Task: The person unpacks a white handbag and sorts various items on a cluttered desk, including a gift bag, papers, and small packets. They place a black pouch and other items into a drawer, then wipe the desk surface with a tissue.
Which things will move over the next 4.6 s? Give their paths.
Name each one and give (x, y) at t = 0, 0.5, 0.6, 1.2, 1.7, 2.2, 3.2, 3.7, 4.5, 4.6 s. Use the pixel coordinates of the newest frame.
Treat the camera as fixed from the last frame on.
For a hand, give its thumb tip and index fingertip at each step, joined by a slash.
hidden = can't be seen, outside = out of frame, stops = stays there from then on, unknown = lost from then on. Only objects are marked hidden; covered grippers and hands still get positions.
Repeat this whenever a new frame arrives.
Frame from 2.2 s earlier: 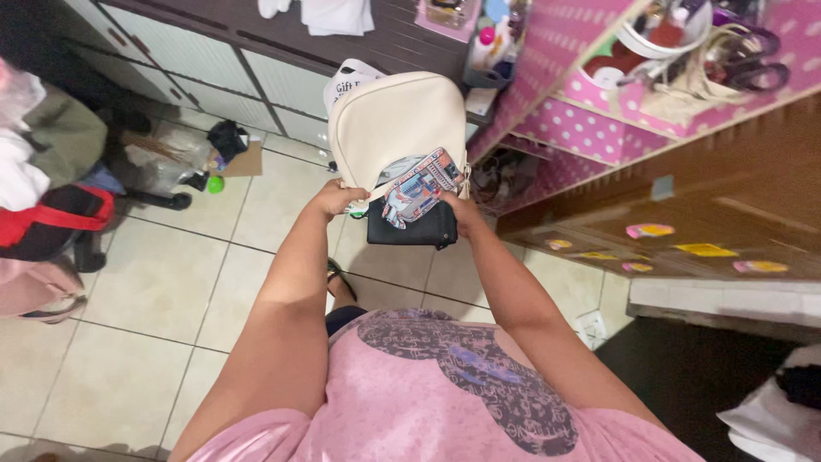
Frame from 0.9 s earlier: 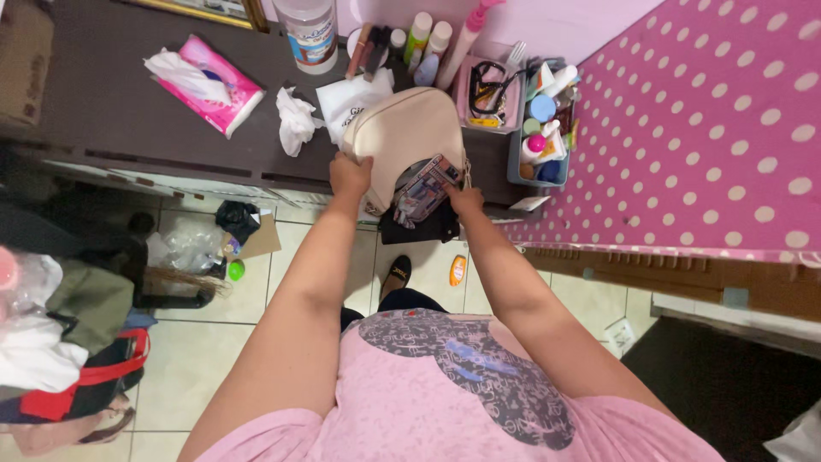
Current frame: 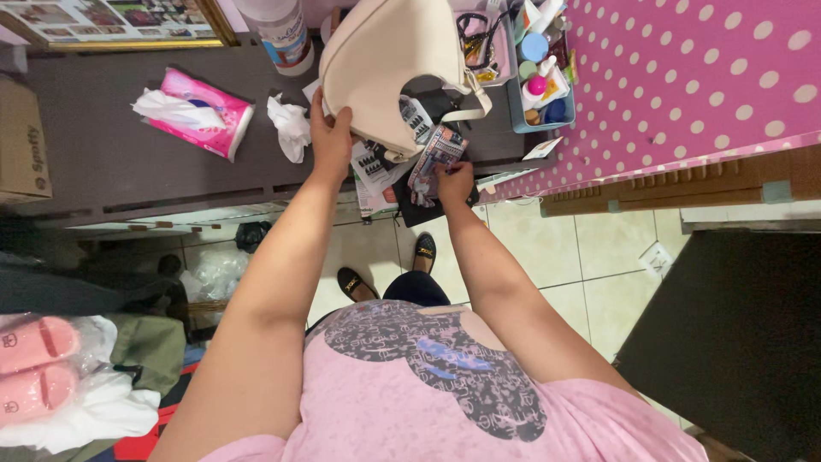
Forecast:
cream handbag: (385, 64) (319, 60) (314, 55) (176, 89) (135, 141) (119, 155) stops
small patterned pouch: (436, 160) (430, 144) (420, 145) (388, 141) (351, 146) (267, 146) (230, 177) stops
black zip clutch: (423, 205) (367, 191) stops
white printed gift bag: (381, 160) (381, 160) (381, 160) (381, 160) (381, 160) (345, 129) (367, 131) (325, 147) (297, 162) (290, 166)
left hand: (347, 110)/(322, 87) (290, 105)/(278, 90) (291, 96)/(282, 81) (190, 148)/(203, 132) (199, 154)/(214, 177) (305, 154)/(288, 145) (392, 121)/(389, 115) (370, 126)/(370, 136) (338, 158)/(338, 164) (340, 159)/(341, 165)
right hand: (437, 164)/(455, 166) (441, 144)/(436, 136) (433, 144)/(430, 136) (408, 145)/(409, 137) (381, 150)/(377, 144) (349, 170)/(377, 124) (422, 124)/(410, 114) (369, 107)/(367, 109) (390, 130)/(391, 115) (377, 143)/(378, 132)

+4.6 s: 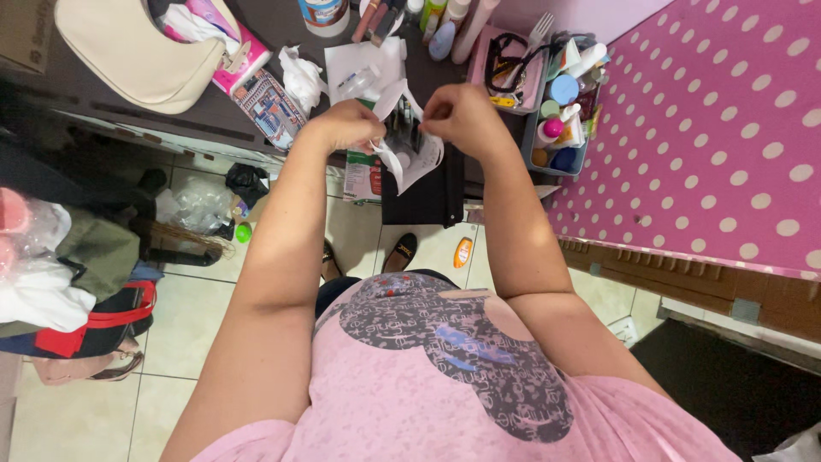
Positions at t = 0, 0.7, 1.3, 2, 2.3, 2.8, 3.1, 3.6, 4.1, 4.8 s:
white printed gift bag: (408, 136) (414, 120) (332, 157) (212, 67) (178, 43) (163, 13) outside outside outside outside
left hand: (381, 132)/(379, 139) (363, 103)/(368, 100) (305, 126)/(324, 123) (230, 92)/(243, 92) (221, 70)/(233, 81) (226, 7)/(231, 21) outside outside outside (247, 46)/(249, 43)
right hand: (427, 129)/(431, 119) (391, 121)/(399, 119) (380, 89)/(373, 88) (287, 125)/(285, 121) (304, 97)/(297, 97) (328, 41)/(321, 27) (344, 9)/outside (359, 8)/outside (329, 21)/(332, 2) (369, 3)/outside

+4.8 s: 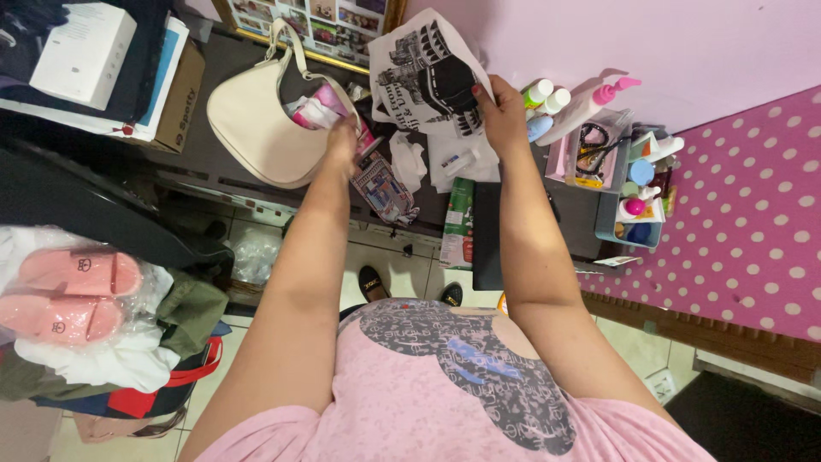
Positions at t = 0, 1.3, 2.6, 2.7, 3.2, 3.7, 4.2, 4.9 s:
white printed gift bag: (430, 77) (492, 116) (459, 126) (458, 126) (505, 103) (467, 150) (470, 156) (413, 134)
small clear packets: hidden (351, 111) (378, 107) (375, 105) (369, 116) (350, 99) stops
left hand: (349, 118)/(348, 116) (370, 121)/(353, 116) (396, 122)/(396, 113) (387, 116)/(392, 113) (361, 104)/(367, 113) (437, 157)/(441, 138) (410, 91)/(408, 81) (375, 161)/(368, 136)
right hand: (474, 88)/(470, 85) (535, 133)/(523, 122) (526, 125)/(523, 115) (525, 126)/(522, 117) (559, 117)/(547, 105) (516, 153)/(573, 101) (526, 142)/(515, 140) (458, 159)/(461, 134)

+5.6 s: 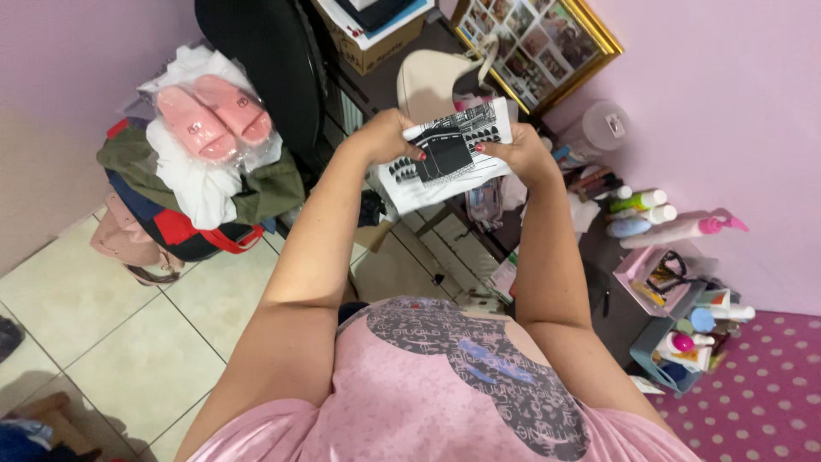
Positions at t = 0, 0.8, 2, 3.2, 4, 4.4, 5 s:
black zip clutch: (554, 286) (554, 286) (554, 286) (554, 286) (572, 276) (575, 291) (588, 244)
white printed gift bag: (445, 154) (363, 44) (423, 12) (446, 85) stops
folded dark blue bags: hidden hidden outside (407, 55) (429, 54) stops
left hand: (420, 163)/(425, 146) (359, 73)/(363, 72) outside (399, 102)/(391, 96) (489, 240)/(492, 230) (518, 283)/(516, 274) (575, 221)/(566, 230)
right hand: (478, 151)/(477, 138) (398, 76)/(396, 76) (444, 42)/(441, 37) (440, 114)/(458, 114) (549, 301)/(569, 328) (564, 335)/(563, 333) (549, 288)/(560, 280)

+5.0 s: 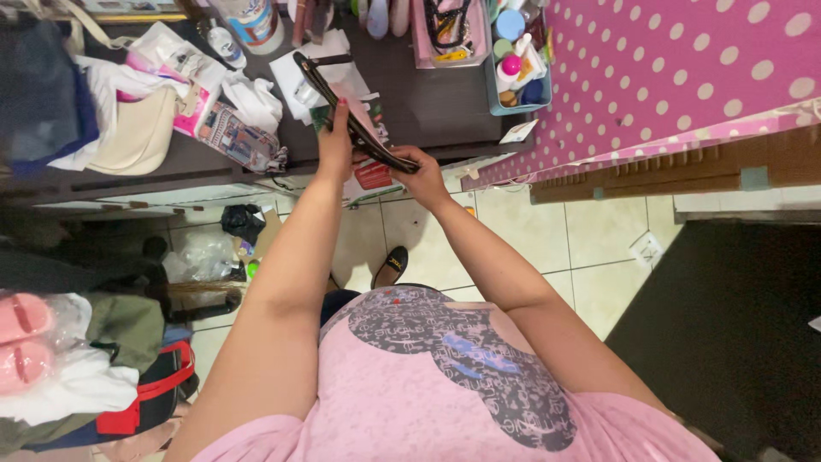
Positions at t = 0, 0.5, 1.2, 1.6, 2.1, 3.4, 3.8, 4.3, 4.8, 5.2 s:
black zip clutch: (355, 115) (320, 124) (363, 127) (385, 114) (389, 104) (390, 108) (388, 111) (402, 113) (406, 80) (385, 86)
pink paper slip: (363, 118) (348, 121) (386, 120) (453, 92) (452, 96) (461, 197) (454, 156) (453, 286) stops
left hand: (342, 101)/(352, 111) (312, 116)/(317, 118) (353, 120)/(360, 117) (366, 115)/(372, 105) (425, 108)/(400, 92) (376, 160)/(368, 159) (382, 153)/(367, 151) (388, 141)/(377, 144) (404, 115)/(403, 119) (402, 101)/(389, 102)
right hand: (389, 172)/(391, 157) (357, 147)/(360, 133) (390, 143)/(388, 132) (465, 123)/(466, 111) (471, 123)/(469, 105) (465, 187)/(463, 181) (468, 156)/(468, 155) (434, 167)/(447, 145) (410, 146)/(424, 116) (417, 118)/(409, 114)

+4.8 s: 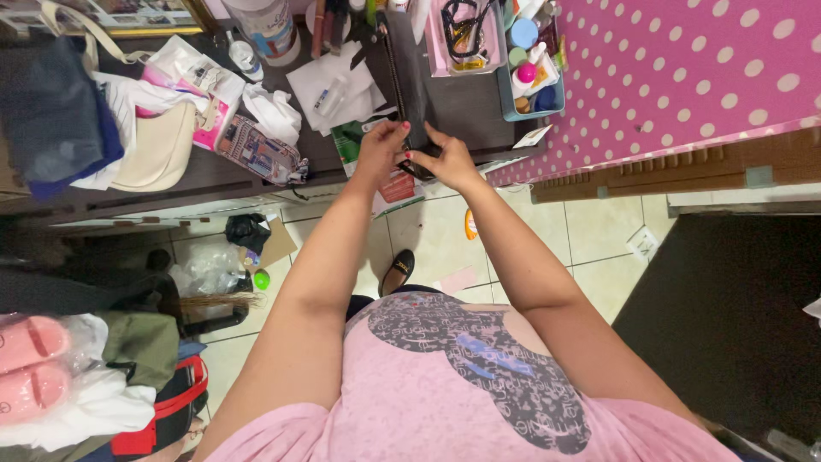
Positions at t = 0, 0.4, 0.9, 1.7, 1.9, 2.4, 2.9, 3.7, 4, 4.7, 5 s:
black zip clutch: (405, 90) (385, 97) (361, 102) (342, 94) (313, 92) (314, 123) (445, 174) (588, 255) (656, 249) (597, 215) (607, 203)
green and red packet: (378, 173) (378, 173) (378, 173) (378, 173) (368, 171) (385, 124) (431, 134) hidden hidden hidden hidden
left hand: (404, 125)/(404, 129) (402, 112)/(389, 113) (378, 134)/(369, 122) (302, 104)/(297, 55) (280, 101)/(267, 53) (294, 126)/(293, 97) (411, 138)/(420, 129) (592, 240)/(577, 238) (656, 251)/(648, 225) (578, 201)/(564, 221) (594, 200)/(582, 192)
right hand: (412, 157)/(424, 126) (418, 128)/(409, 124) (389, 119)/(391, 95) (412, 90)/(404, 86) (394, 159)/(406, 160) (407, 147)/(410, 144) (419, 201)/(436, 183) (582, 290)/(612, 248) (669, 273)/(686, 253) (628, 237)/(629, 217) (647, 223)/(639, 207)

